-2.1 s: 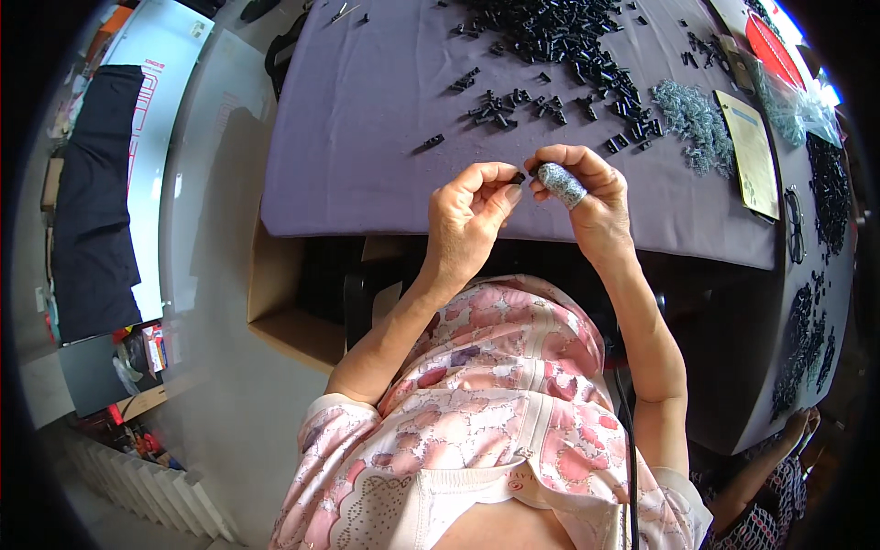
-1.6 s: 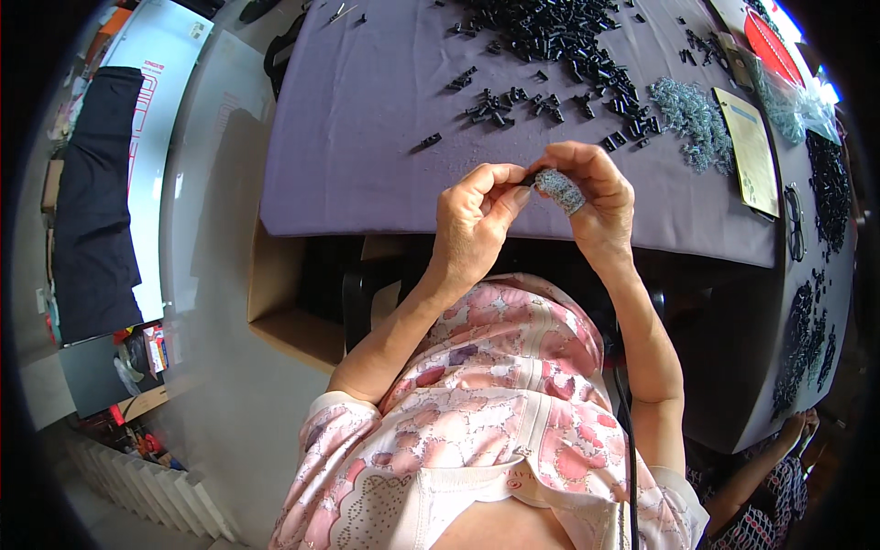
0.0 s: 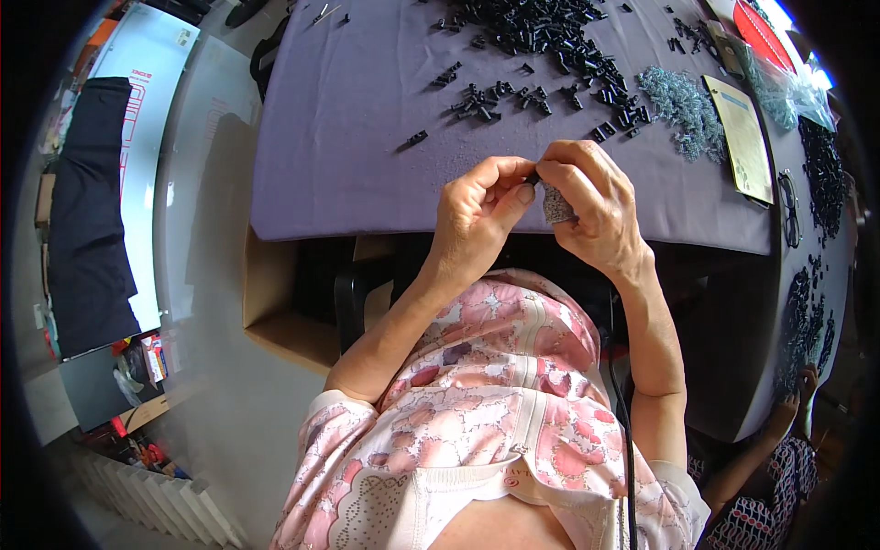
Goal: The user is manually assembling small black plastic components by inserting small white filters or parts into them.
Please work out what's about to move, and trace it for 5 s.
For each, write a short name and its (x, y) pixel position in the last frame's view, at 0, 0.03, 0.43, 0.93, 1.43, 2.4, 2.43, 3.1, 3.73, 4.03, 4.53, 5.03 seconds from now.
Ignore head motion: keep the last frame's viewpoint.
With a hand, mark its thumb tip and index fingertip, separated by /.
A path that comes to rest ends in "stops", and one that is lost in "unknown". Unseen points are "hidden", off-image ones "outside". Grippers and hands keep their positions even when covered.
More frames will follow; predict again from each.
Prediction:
black plastic clip piece: (531, 179) (531, 179) (539, 181) (539, 187) (538, 189) (534, 181) (534, 181) (528, 178) (529, 180) (523, 185) (535, 195) (533, 202)
black plastic clip piece: hidden hidden hidden hidden hidden (550, 185) (550, 186) (540, 187) (537, 192) (525, 198) (538, 207) hidden
left hand: (534, 187)/(534, 171) (534, 186)/(535, 170) (532, 187)/(537, 179) (532, 194)/(542, 179) (531, 195)/(541, 183) (525, 181)/(534, 166) (523, 180)/(533, 166) (518, 176)/(529, 157) (526, 183)/(531, 158) (517, 183)/(513, 150) (520, 191)/(516, 160) (520, 199)/(518, 168)
right hand: (561, 202)/(547, 170) (560, 203)/(546, 171) (561, 202)/(550, 176) (567, 196)/(549, 172) (569, 196)/(548, 175) (565, 204)/(564, 181) (564, 206)/(561, 184) (554, 211)/(552, 187) (543, 206)/(551, 183) (529, 211)/(531, 167) (521, 219)/(522, 179) (525, 217)/(527, 188)

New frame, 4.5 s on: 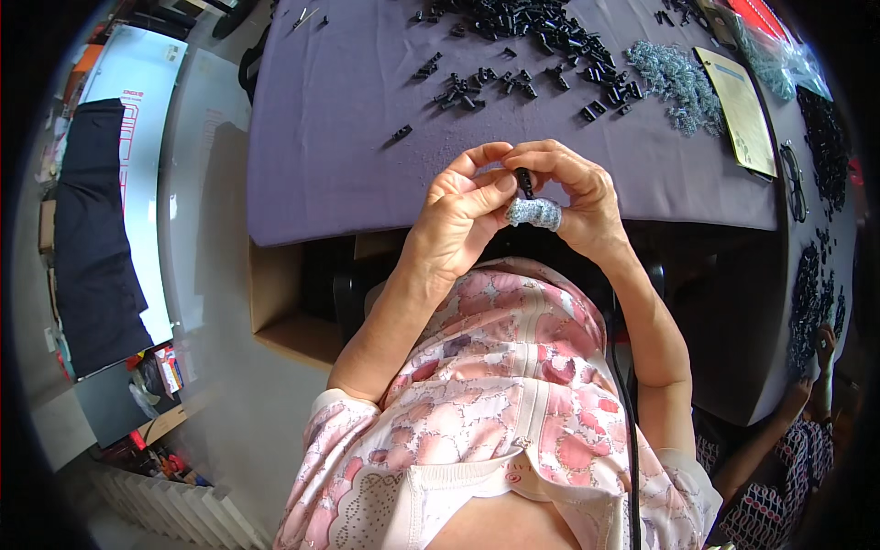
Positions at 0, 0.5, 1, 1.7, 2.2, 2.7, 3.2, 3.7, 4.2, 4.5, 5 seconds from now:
black plastic clip piece: (524, 180) (519, 189) hidden hidden hidden hidden hidden hidden hidden hidden (362, 142)
left hand: (508, 177)/(503, 145) (510, 185)/(506, 154) (453, 160)/(452, 149) (406, 147)/(409, 139) (403, 147)/(404, 134) (404, 146)/(406, 134) (402, 144)/(410, 136) (429, 125)/(430, 114) (409, 113)/(399, 108) (375, 107)/(371, 104) (460, 85)/(458, 82)
right hand: (512, 206)/(509, 165) (516, 204)/(515, 174) (598, 159)/(586, 134) (666, 113)/(650, 97) (669, 125)/(654, 108) (671, 138)/(662, 116) (660, 133)/(654, 120) (656, 139)/(650, 111) (649, 148)/(644, 119) (647, 147)/(642, 120) (641, 147)/(642, 123)

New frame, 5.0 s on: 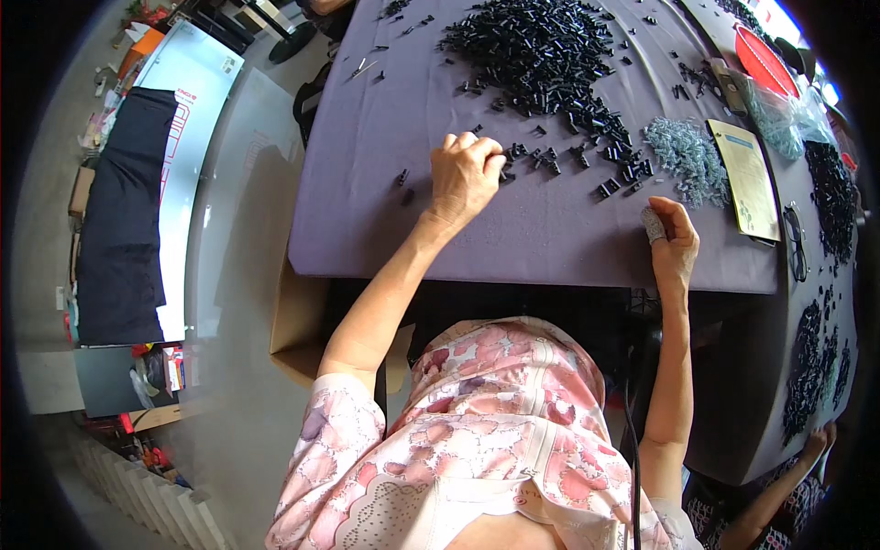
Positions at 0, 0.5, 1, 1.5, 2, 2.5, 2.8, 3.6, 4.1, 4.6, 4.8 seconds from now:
black plastic clip piece: hidden hidden (519, 145) (538, 182) (554, 204) (552, 208) (544, 222) (496, 222) (495, 222) (487, 216) (494, 220)
left hand: (495, 156)/(493, 153) (504, 157)/(504, 152) (516, 149)/(509, 140) (532, 178)/(535, 169) (551, 197)/(547, 181) (548, 213)/(548, 186) (541, 225)/(543, 203) (497, 226)/(500, 211) (499, 229)/(496, 214) (488, 223)/(486, 208) (495, 227)/(496, 210)
right hand: (650, 220)/(651, 198) (653, 223)/(650, 201) (654, 227)/(649, 202) (608, 224)/(600, 199) (564, 220)/(557, 199) (579, 229)/(564, 198) (574, 239)/(555, 208) (554, 186)/(536, 167) (513, 141)/(495, 135) (508, 153)/(502, 142) (526, 208)/(521, 192)

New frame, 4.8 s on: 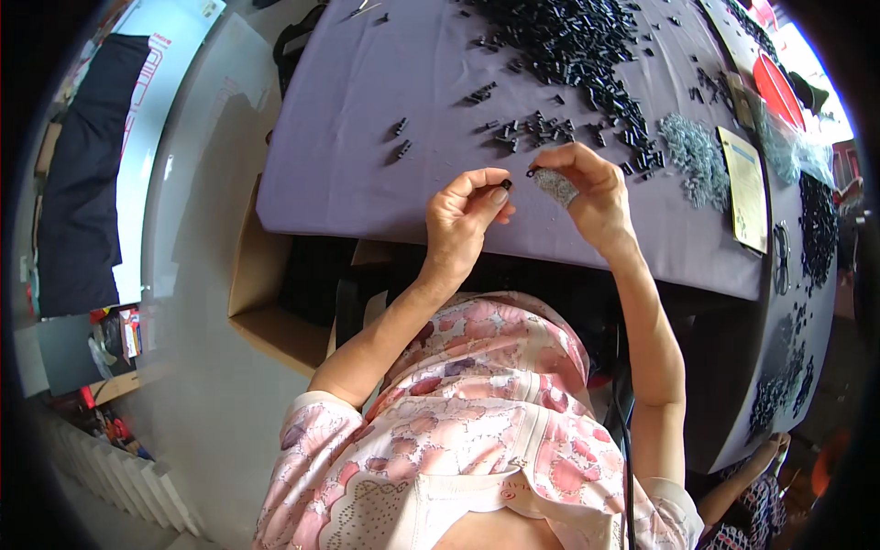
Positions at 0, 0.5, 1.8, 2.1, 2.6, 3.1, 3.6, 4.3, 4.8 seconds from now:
black plastic clip piece: (505, 184) (559, 208) (592, 185) (596, 186) (596, 186) (595, 183) (597, 181) (597, 184) (581, 188)
black plastic clip piece: (532, 172) (565, 202) (601, 193) (604, 195) (603, 194) (602, 194) (605, 193) (602, 192) hidden
left hand: (505, 192)/(508, 174) (551, 210)/(556, 194) (581, 181)/(587, 169) (589, 181)/(597, 172) (585, 182)/(585, 162) (589, 183)/(590, 163) (587, 184)/(591, 160) (589, 184)/(589, 164) (578, 191)/(581, 170)
right hand: (542, 177)/(540, 160) (586, 220)/(578, 198) (602, 218)/(610, 196) (608, 223)/(611, 197) (606, 215)/(612, 197) (613, 216)/(616, 197) (607, 214)/(615, 198) (616, 220)/(616, 199) (593, 217)/(606, 202)

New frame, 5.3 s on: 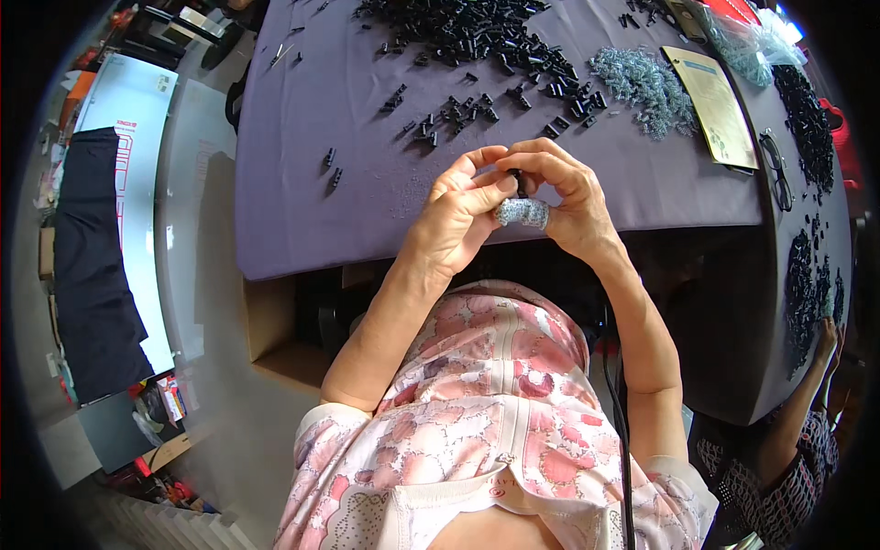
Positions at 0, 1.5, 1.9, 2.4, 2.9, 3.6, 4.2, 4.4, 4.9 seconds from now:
black plastic clip piece: (518, 181) (489, 177) (451, 169) hidden hidden hidden hidden hidden hidden
left hand: (508, 177)/(502, 149) (476, 171)/(479, 156) (440, 163)/(442, 150) (339, 167)/(333, 162) (345, 155)/(338, 153) (365, 132)/(364, 122) (408, 121)/(411, 116) (418, 122)/(421, 117) (447, 89)/(452, 84)
right hand: (506, 206)/(501, 163) (629, 128)/(619, 110) (627, 115)/(621, 105) (631, 121)/(629, 111) (632, 129)/(629, 115) (632, 138)/(621, 113) (682, 112)/(677, 91) (691, 104)/(689, 80) (627, 136)/(625, 117)

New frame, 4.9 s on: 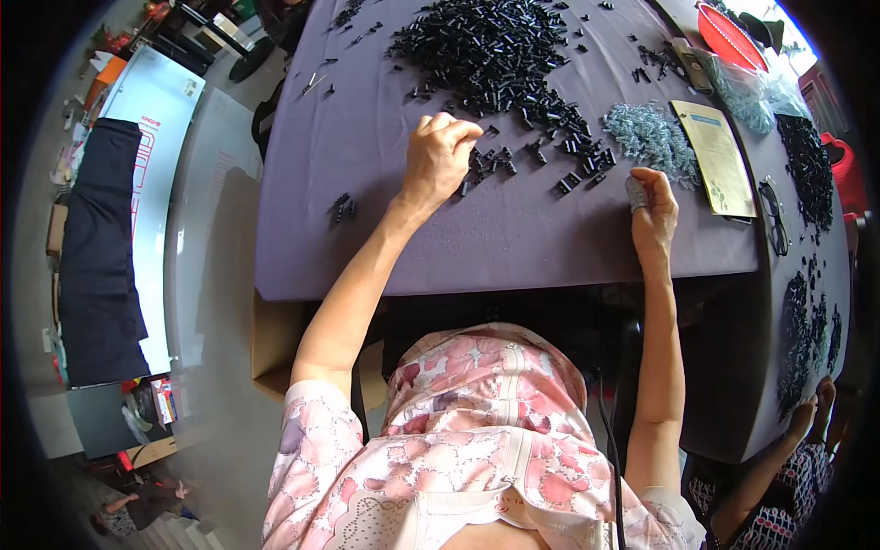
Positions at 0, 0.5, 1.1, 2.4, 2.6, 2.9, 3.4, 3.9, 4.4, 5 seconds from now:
black plastic clip piece: hidden hidden hidden (523, 178) (531, 201) (528, 215) (522, 230) (517, 226) (481, 218) (515, 218)
left hand: (471, 139)/(476, 134) (486, 131)/(487, 129) (515, 183)/(519, 176) (522, 183)/(522, 169) (527, 205)/(532, 194) (525, 219)/(529, 207) (515, 230)/(523, 220) (514, 226)/(517, 218) (483, 223)/(481, 212) (517, 225)/(516, 214)
right hand: (634, 190)/(633, 173) (728, 169)/(729, 146) (581, 216)/(569, 190) (568, 235)/(549, 205) (560, 232)/(546, 204) (550, 236)/(540, 210) (544, 243)/(535, 221) (531, 245)/(523, 220) (512, 195)/(500, 176) (548, 226)/(537, 206)

